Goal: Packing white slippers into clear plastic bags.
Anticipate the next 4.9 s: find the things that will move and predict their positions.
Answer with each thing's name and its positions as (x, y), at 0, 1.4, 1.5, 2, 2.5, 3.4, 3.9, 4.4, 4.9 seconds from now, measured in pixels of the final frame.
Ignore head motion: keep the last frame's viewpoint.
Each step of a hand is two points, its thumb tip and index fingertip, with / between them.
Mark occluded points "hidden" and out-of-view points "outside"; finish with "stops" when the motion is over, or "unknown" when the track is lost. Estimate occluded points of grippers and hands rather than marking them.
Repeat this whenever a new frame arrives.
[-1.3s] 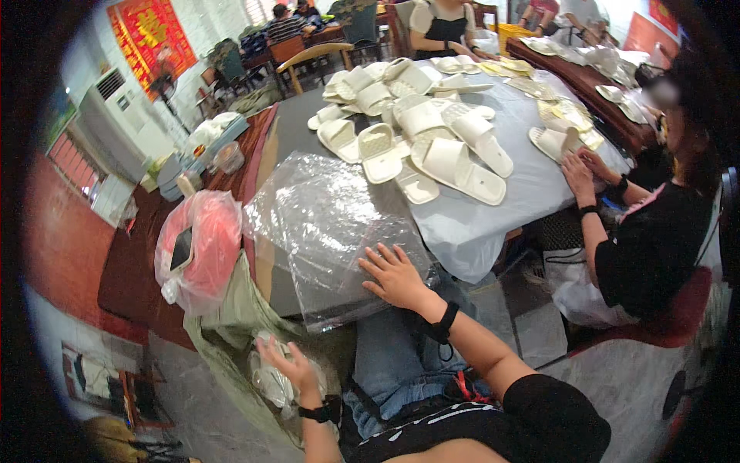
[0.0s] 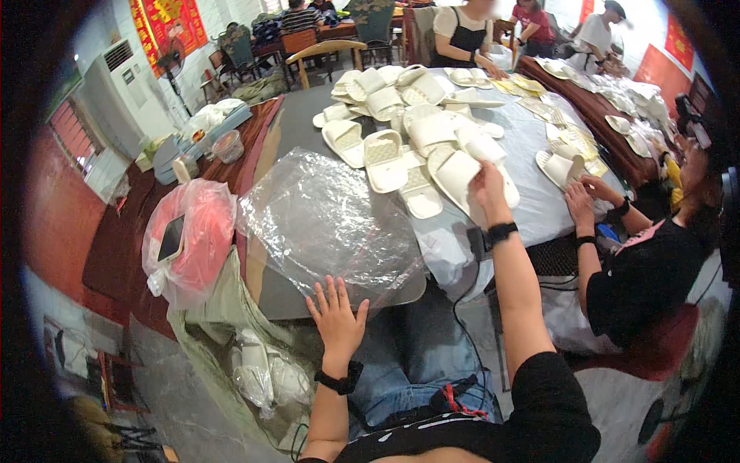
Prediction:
pair of white slippers: (468, 171) (397, 353) (395, 349) (385, 296) (341, 255) (344, 264) (340, 272) (333, 268) (264, 324)
clear plastic bag: (335, 231) (307, 258) (305, 259) (311, 266) (335, 278) (349, 294) (336, 289) (332, 286) (281, 336)
left hand: (364, 302)/(336, 280) (325, 312)/(323, 287) (326, 306)/(321, 288) (356, 318)/(355, 295) (355, 347)/(359, 326) (318, 347)/(320, 329) (354, 344)/(356, 328) (322, 339)/(344, 323) (304, 327)/(359, 304)
right hand: (480, 158)/(480, 158) (420, 321)/(398, 331) (420, 321)/(396, 332) (397, 317)/(382, 290) (350, 253)/(329, 239) (448, 304)/(453, 271) (381, 333)/(369, 311) (373, 315)/(364, 304) (362, 355)/(351, 351)

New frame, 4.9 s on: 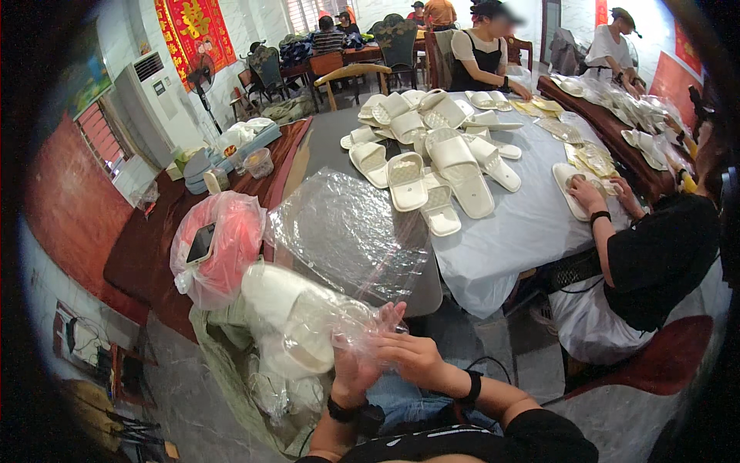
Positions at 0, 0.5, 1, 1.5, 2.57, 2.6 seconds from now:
pair of white slippers: (296, 318) (281, 346) (289, 354) (265, 390) (263, 354) (263, 354)
clear plastic bag: (312, 324) (298, 347) (301, 355) (275, 392) (265, 358) (265, 358)
left hand: (334, 324)/(390, 308) (356, 328)/(371, 314) (365, 340)/(373, 327) (304, 370)/(320, 368) (232, 338)/(210, 331) (226, 325)/(202, 318)
right hand: (387, 358)/(376, 352) (390, 355)/(381, 329) (382, 355)/(374, 329) (361, 394)/(344, 384) (378, 371)/(370, 364) (379, 370)/(370, 363)

